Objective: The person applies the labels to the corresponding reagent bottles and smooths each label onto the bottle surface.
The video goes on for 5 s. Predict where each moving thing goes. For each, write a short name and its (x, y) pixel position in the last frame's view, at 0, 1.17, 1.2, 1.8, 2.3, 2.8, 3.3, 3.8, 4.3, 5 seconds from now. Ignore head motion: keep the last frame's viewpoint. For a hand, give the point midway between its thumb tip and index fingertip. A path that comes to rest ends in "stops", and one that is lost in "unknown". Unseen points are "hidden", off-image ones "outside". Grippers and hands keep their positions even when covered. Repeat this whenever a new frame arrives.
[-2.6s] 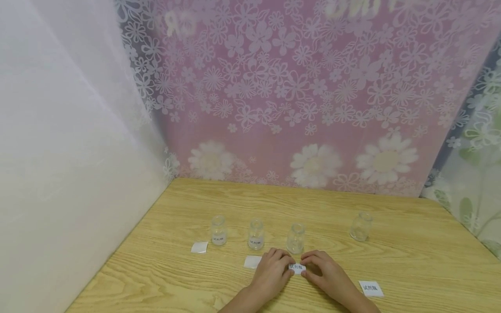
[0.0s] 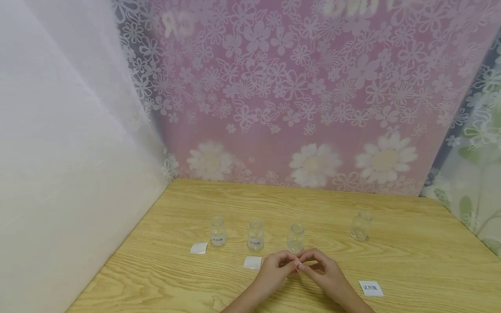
white printed label: (299, 263) (306, 253) (307, 252) (313, 246) (313, 247) (313, 247) (311, 249) (306, 254) (305, 259) (304, 254)
glossy white backing paper: hidden (293, 255) (292, 254) (301, 271) (303, 278) stops
left hand: (305, 262) (291, 252) (290, 252) (299, 269) (297, 271) (298, 271) (300, 263) (308, 260) (309, 260) (303, 254)
right hand: (304, 262) (318, 249) (319, 248) (326, 244) (325, 245) (325, 245) (324, 246) (315, 252) (311, 254) (313, 250)

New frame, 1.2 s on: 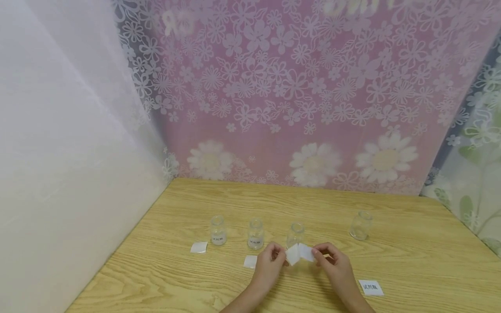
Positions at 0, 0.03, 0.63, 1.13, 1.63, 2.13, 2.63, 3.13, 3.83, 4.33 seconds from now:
glossy white backing paper: (293, 255) (292, 254) (301, 270) (303, 277) stops
left hand: (291, 252) (290, 251) (299, 268) (298, 270) (298, 271) (300, 262) (308, 259) (309, 259) (303, 253) (303, 254)

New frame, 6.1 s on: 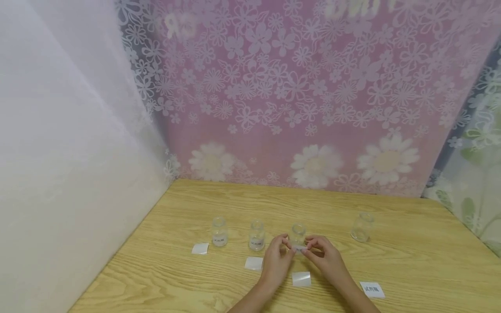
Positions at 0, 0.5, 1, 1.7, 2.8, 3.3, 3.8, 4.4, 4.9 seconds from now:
left hand: (298, 247) (299, 247) (299, 247) (298, 247) (297, 243) (297, 237) (297, 237) (296, 236) (300, 238)
right hand: (310, 249) (309, 248) (308, 248) (308, 247) (309, 242) (306, 239) (306, 240) (308, 240) (305, 242)

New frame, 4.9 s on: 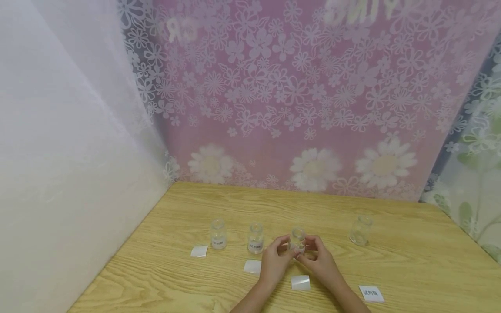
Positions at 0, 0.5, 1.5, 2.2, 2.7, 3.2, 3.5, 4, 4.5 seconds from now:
left hand: (300, 241) (297, 241) (297, 244) (296, 241) (296, 240) (298, 239) (296, 236) (337, 210) (361, 228)
right hand: (304, 245) (306, 245) (304, 246) (308, 244) (309, 243) (309, 241) (315, 237) (379, 218) (375, 225)

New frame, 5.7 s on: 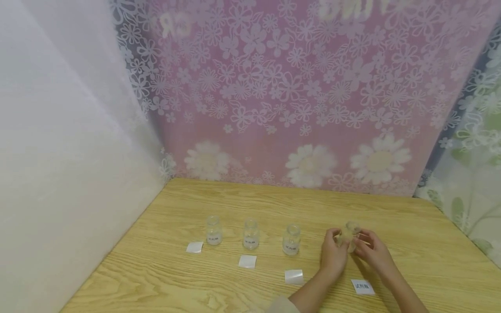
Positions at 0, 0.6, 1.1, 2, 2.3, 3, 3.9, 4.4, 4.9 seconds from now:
small clear glass bottle: (348, 237) (345, 241) (343, 244) stops
white printed label: (363, 287) (363, 287) (363, 287) (362, 285) (356, 283) (347, 280) (347, 279) (349, 273) (353, 270)
left hand: (350, 235) (347, 237) (344, 240) (363, 283) (357, 282) (347, 278) (348, 277) (349, 266) (348, 262)
right hand: (360, 233) (356, 237) (352, 238) (370, 281) (363, 280) (354, 278) (353, 277) (357, 266) (359, 259)

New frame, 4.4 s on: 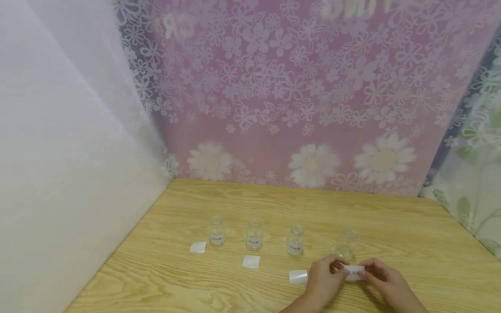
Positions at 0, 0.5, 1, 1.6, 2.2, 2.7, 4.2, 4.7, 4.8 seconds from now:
white printed label: (354, 273) (358, 270) (361, 271) (357, 272) (354, 270) (357, 270) (368, 255) stops
glossy white backing paper: hidden hidden hidden hidden hidden hidden (344, 260) (357, 286) (357, 286)
left hand: (354, 266) (353, 262) (357, 268) (358, 267) (359, 269) (356, 266) (342, 258) (354, 280) (352, 279)
right hand: (362, 267) (364, 260) (367, 259) (361, 264) (357, 267) (362, 266) (381, 257) stops

